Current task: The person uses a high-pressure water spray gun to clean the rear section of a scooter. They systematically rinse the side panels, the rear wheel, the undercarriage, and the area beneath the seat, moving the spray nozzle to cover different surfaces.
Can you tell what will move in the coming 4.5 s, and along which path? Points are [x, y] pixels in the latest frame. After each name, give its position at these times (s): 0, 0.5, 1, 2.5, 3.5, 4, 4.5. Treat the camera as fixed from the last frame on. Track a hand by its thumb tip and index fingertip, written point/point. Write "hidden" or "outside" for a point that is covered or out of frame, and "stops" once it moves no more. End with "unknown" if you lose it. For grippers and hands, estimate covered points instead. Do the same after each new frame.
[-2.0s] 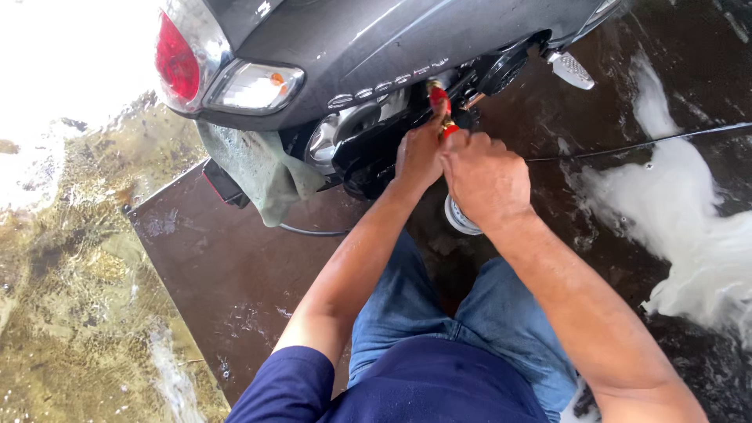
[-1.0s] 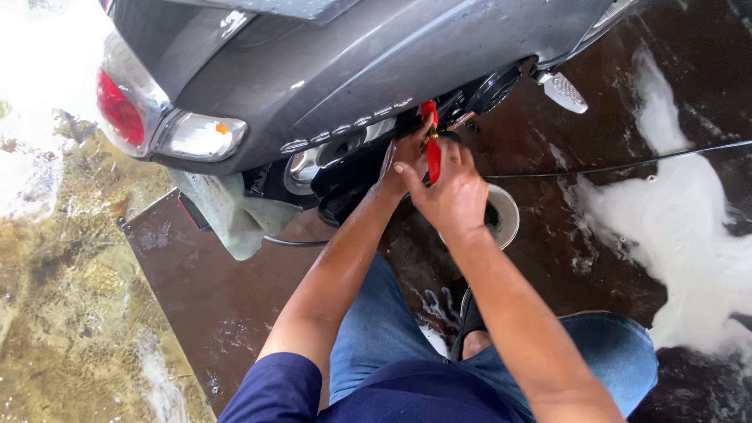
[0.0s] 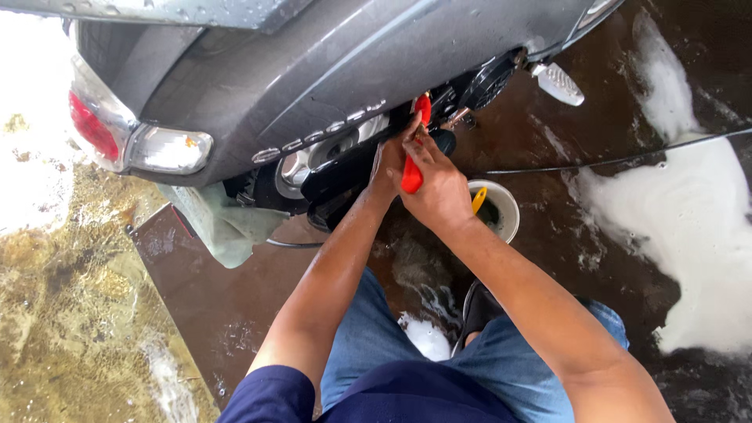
red spray gun with brass fittings: [416, 143] [418, 141] [430, 133] [458, 110] [374, 174] [374, 174] [367, 180]
left hand: [420, 136]/[420, 111] [422, 133]/[415, 99] [428, 130]/[417, 93] [442, 105]/[426, 75] [378, 169]/[354, 140] [381, 171]/[354, 137] [376, 175]/[349, 144]
right hand: [393, 174]/[409, 140] [399, 171]/[410, 136] [418, 165]/[425, 130] [451, 122]/[469, 96] [367, 206]/[383, 172] [362, 211]/[380, 172] [357, 220]/[370, 179]

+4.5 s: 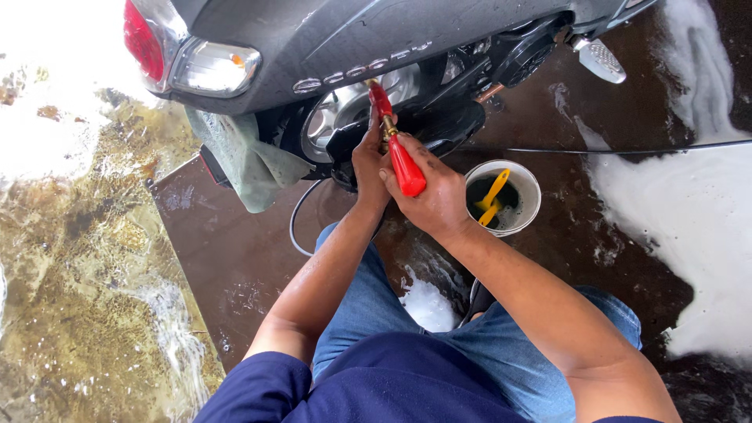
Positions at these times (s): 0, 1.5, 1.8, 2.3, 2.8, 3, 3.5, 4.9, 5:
red spray gun with brass fittings: [395, 139] [434, 89] [431, 83] [426, 88] [414, 96] [411, 95] [412, 95] [468, 101] [469, 99]
left hand: [402, 139]/[379, 107] [449, 80]/[446, 70] [440, 93]/[436, 68] [445, 90]/[438, 83] [446, 89]/[439, 84] [447, 91]/[439, 86] [443, 91]/[434, 85] [473, 102]/[458, 63] [474, 101]/[456, 64]
right hand: [384, 172]/[402, 131] [409, 134]/[461, 69] [409, 145]/[460, 78] [405, 143]/[448, 78] [401, 135]/[435, 73] [401, 135]/[433, 73] [402, 137]/[434, 72] [452, 118]/[475, 83] [455, 115]/[476, 81]

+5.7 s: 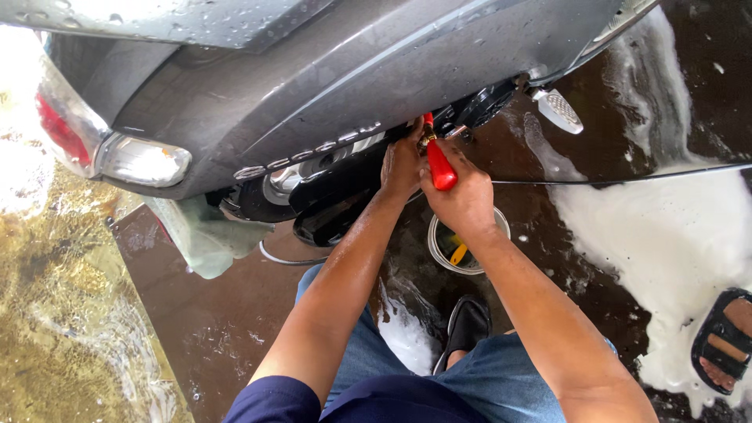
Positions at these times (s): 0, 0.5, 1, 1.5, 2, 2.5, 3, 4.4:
red spray gun with brass fittings: [436, 150] [437, 152] [436, 158] [428, 160] [424, 160] [420, 158] [412, 164] [469, 149]
left hand: [438, 150]/[419, 112] [440, 148]/[423, 110] [443, 156]/[426, 113] [434, 159]/[420, 120] [434, 157]/[419, 116] [428, 153]/[414, 117] [421, 159]/[398, 121] [460, 157]/[442, 125]
right hand: [425, 171]/[441, 139] [427, 180]/[446, 144] [424, 196]/[444, 157] [410, 202]/[432, 163] [402, 200]/[426, 160] [401, 200]/[422, 157] [403, 207]/[416, 167] [476, 168]/[484, 151]

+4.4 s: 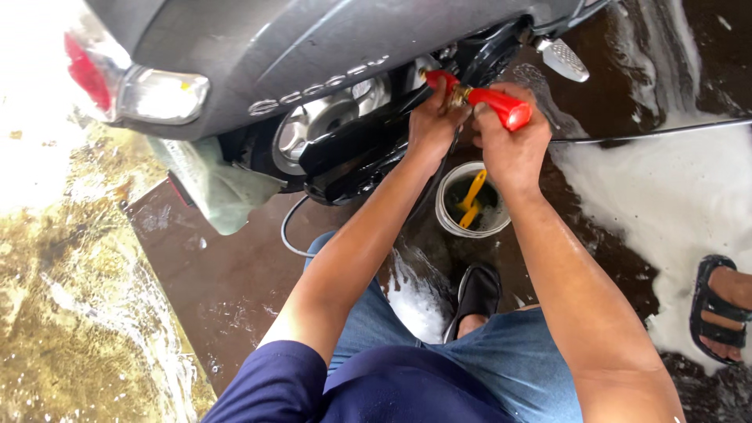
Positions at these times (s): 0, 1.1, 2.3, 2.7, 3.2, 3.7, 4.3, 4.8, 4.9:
red spray gun with brass fittings: [474, 98] [353, 110] [344, 137] [345, 126] [389, 136] [425, 131] [427, 128] [413, 127] [416, 121]
left hand: [464, 110]/[446, 80] [363, 122]/[370, 100] [364, 125]/[370, 116] [363, 120]/[363, 113] [389, 135]/[391, 105] [422, 130]/[424, 106] [417, 134]/[429, 102] [404, 123]/[410, 97] [411, 134]/[410, 96]
right hand: [481, 109]/[489, 92] [383, 200]/[387, 150] [348, 181]/[364, 120] [348, 179]/[377, 120] [404, 167]/[412, 129] [435, 177]/[447, 168] [414, 178]/[443, 166] [399, 174]/[424, 161] [405, 182]/[428, 160]

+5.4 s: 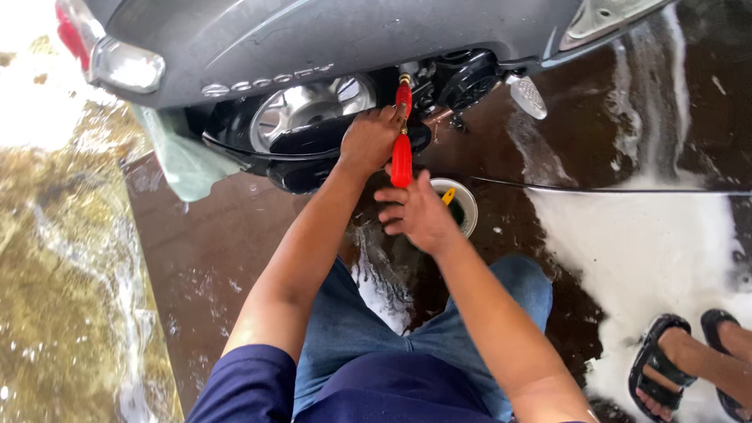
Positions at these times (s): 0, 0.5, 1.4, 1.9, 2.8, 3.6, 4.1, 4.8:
red spray gun with brass fittings: [403, 130] [387, 150] [376, 154] [350, 135] [354, 140] [362, 131] [351, 134] [350, 139]
yellow-handled brush: [447, 199] [447, 199] [424, 185] [425, 183] [462, 145] [426, 104] [411, 86] hidden
left hand: [394, 132]/[402, 105] [394, 149]/[392, 115] [382, 150]/[381, 119] [358, 131]/[354, 106] [357, 138]/[356, 108] [350, 125]/[351, 121] [341, 130]/[342, 119] [341, 130]/[345, 119]
right hand: [417, 180]/[394, 181] [467, 207]/[472, 208] [419, 191]/[416, 182] [439, 187]/[440, 183] [489, 141]/[486, 135] [413, 76]/[412, 65] [409, 69]/[411, 59] [403, 62]/[409, 49]

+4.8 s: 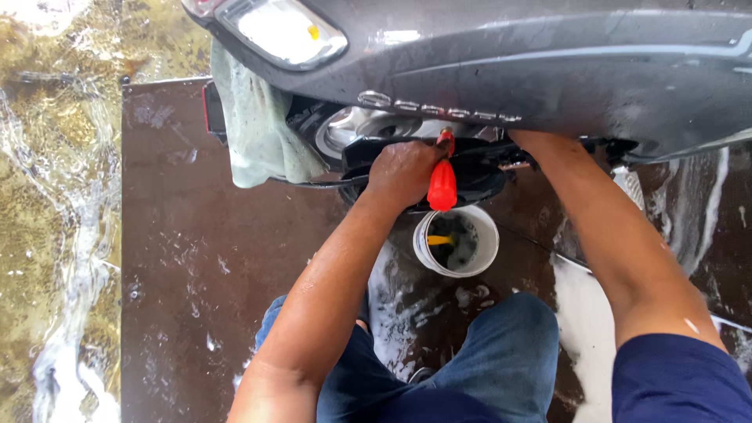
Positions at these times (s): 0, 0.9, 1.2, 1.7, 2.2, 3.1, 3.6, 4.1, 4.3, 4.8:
red spray gun with brass fittings: [443, 172] [443, 168] [443, 173] [445, 167] [400, 159] [401, 152] stops
left hand: [438, 160]/[444, 147] [441, 163]/[448, 144] [444, 166]/[451, 147] [438, 157]/[444, 140] [404, 142]/[407, 116] [394, 141]/[406, 123] [395, 142]/[413, 110] [399, 140]/[413, 113] [402, 141]/[413, 119] [397, 140]/[406, 125]
right hand: [504, 96]/[513, 83] [510, 110]/[522, 88] [510, 114]/[521, 86] [507, 104]/[522, 87] unknown

